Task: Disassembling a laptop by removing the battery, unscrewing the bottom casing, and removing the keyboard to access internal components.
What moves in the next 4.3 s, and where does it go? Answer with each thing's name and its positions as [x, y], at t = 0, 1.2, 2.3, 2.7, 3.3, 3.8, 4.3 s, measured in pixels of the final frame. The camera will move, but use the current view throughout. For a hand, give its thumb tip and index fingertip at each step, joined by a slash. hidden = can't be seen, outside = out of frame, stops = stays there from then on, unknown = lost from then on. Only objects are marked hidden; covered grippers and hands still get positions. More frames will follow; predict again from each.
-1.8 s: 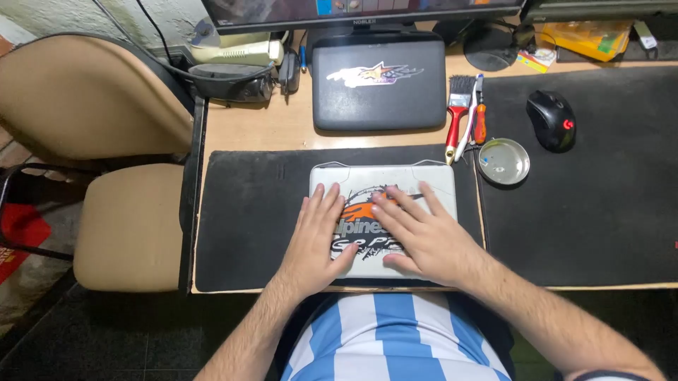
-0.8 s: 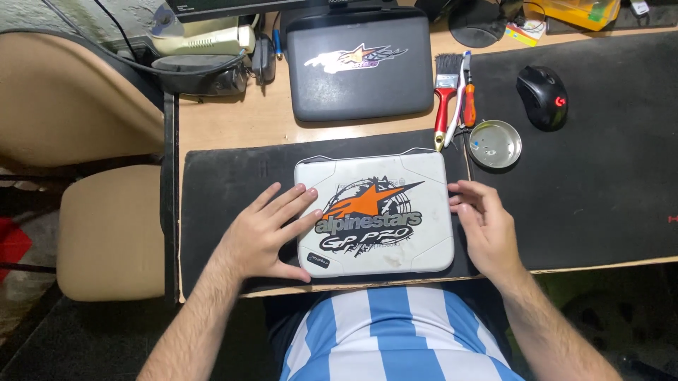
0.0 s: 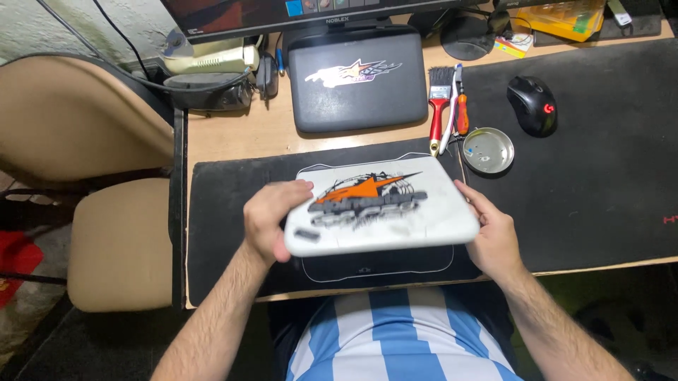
white netbook laptop: [378, 217] [368, 182] [370, 193] [371, 188] [373, 185] [371, 183] [375, 187]
left hand: [275, 273]/[312, 196] [313, 176]/[302, 124] [308, 195]/[308, 143] [314, 146]/[283, 108] [288, 88]/[302, 95] [276, 115]/[302, 106] [293, 146]/[296, 133]
right hand: [461, 212]/[460, 182] [424, 156]/[434, 103] [423, 174]/[429, 123] [429, 143]/[432, 119] [435, 66]/[434, 75] [435, 88]/[423, 76] [444, 126]/[442, 113]

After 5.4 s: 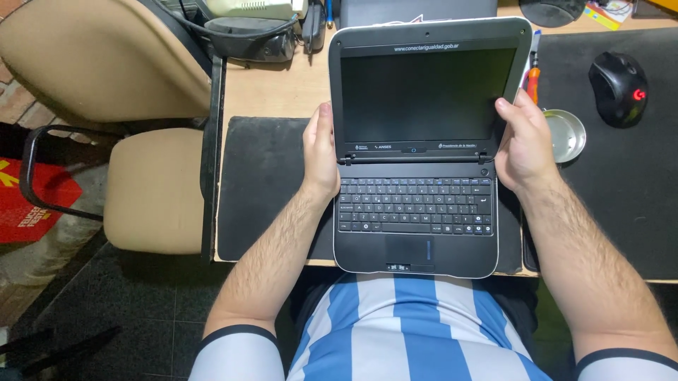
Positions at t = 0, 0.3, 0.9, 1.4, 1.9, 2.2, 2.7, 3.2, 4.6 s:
white netbook laptop: [415, 164] [417, 165] [410, 164] [409, 163] [419, 158] [415, 149] [426, 194] [415, 207] [464, 194]
left hand: [323, 110]/[324, 92] [381, 146]/[327, 101] [473, 269]/[452, 190] [475, 263]/[480, 264] [329, 77]/[323, 51] [294, 93]/[314, 74] [308, 222]/[329, 189] [335, 262]/[333, 213] [420, 216]/[392, 155]
right hand: [503, 95]/[501, 72] [501, 98]/[500, 75] [493, 96]/[494, 73] [495, 95]/[493, 75] [501, 87]/[505, 60] [501, 88]/[498, 64] [550, 232]/[487, 188] [486, 271]/[481, 232] [523, 207]/[509, 161]

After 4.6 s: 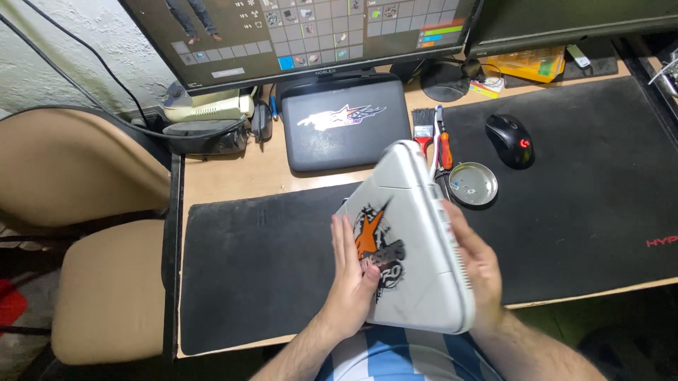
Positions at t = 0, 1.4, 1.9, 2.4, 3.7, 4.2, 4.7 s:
white netbook laptop: [403, 241] [369, 257] stops
laptop battery pack: hidden [365, 217] [365, 215] [365, 215] [356, 208] [267, 201] [234, 206]
left hand: [373, 268]/[343, 217] [327, 271]/[324, 232] [393, 272]/[373, 238] [395, 268]/[386, 232] [352, 217]/[350, 193] [284, 214]/[263, 187] [249, 213]/[232, 195]
right hand: [454, 245]/[437, 208] [418, 255]/[415, 227] [418, 252]/[413, 229] [419, 252]/[414, 230] [382, 210]/[379, 196] [456, 143]/[453, 138] [445, 159]/[450, 152]

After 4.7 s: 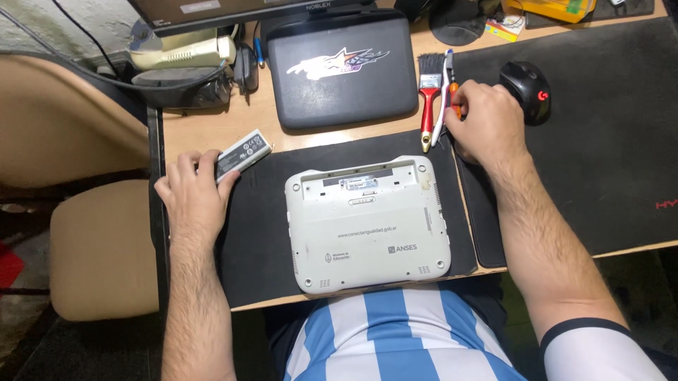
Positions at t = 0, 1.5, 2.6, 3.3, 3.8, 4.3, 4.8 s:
white netbook laptop: [367, 224] [364, 228] [371, 230] [373, 228] [372, 231] [334, 207] [349, 186]
red and orange screwdriver: [456, 101] [406, 154] [415, 151] [438, 119] [458, 132] [421, 135] [451, 128]
left hand: [237, 174]/[216, 155] [322, 167]/[338, 161] [337, 185]/[347, 166] [331, 162]/[322, 181] [335, 158]/[316, 185] [274, 132]/[277, 160] [257, 130]/[282, 132]
right hand: [450, 113]/[457, 105] [384, 160]/[390, 145] [400, 147]/[406, 131] [427, 115]/[425, 104] [458, 109]/[454, 126] [392, 148]/[411, 138] [429, 120]/[439, 128]

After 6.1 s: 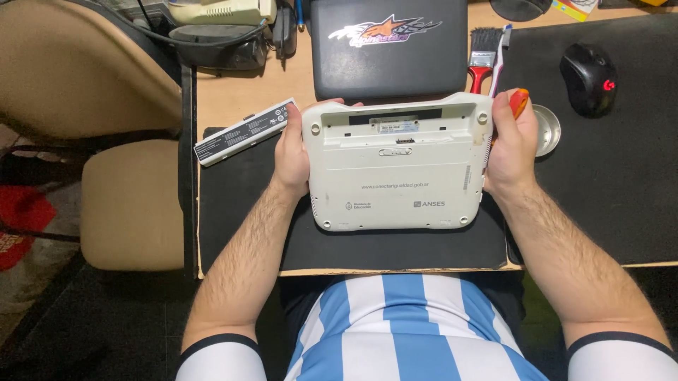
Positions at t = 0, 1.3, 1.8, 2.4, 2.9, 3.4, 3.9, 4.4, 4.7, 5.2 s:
white netbook laptop: [396, 164] [397, 195] stops
red and orange screwdriver: [516, 105] [473, 121] [487, 116] [468, 136] [466, 138] [461, 142] [440, 135] [390, 145] [391, 148] [409, 139]
left hand: [290, 100]/[349, 95] [343, 138]/[345, 130] [344, 137]/[346, 130] [349, 141]/[352, 134] [352, 145]/[356, 134] [344, 147]/[369, 140] [342, 145]/[371, 133] [344, 143]/[370, 132] [343, 143]/[370, 133] [351, 141]/[369, 131]
right hand: [505, 94]/[500, 106] [450, 126]/[469, 127] [471, 106]/[485, 123] [447, 150]/[452, 133] [444, 154]/[452, 140] [443, 157]/[445, 146] [416, 146]/[427, 134] [373, 157]/[378, 145] [373, 162]/[378, 149] [386, 149]/[398, 135]

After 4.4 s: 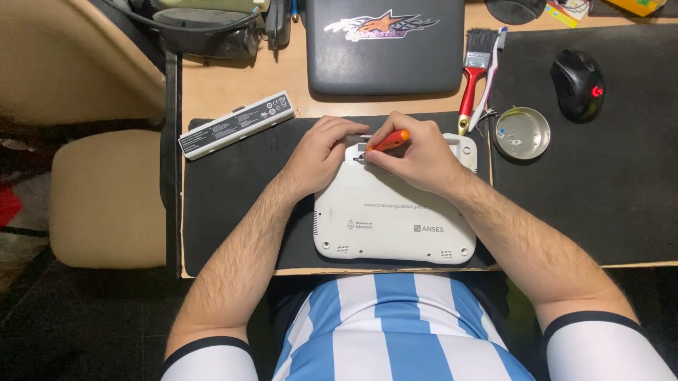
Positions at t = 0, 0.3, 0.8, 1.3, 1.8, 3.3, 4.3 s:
red and orange screwdriver: [388, 143] [388, 146] [407, 137] [497, 234] [499, 253] [495, 256] [492, 262]
left hand: [340, 139]/[366, 129] [339, 139]/[366, 129] [347, 137]/[365, 128] stops
right hand: [370, 155]/[376, 142] [370, 159]/[375, 146] [384, 146]/[397, 132] [477, 235]/[508, 215] [480, 251]/[506, 242] [500, 269]/[491, 257] [484, 271]/[484, 254]

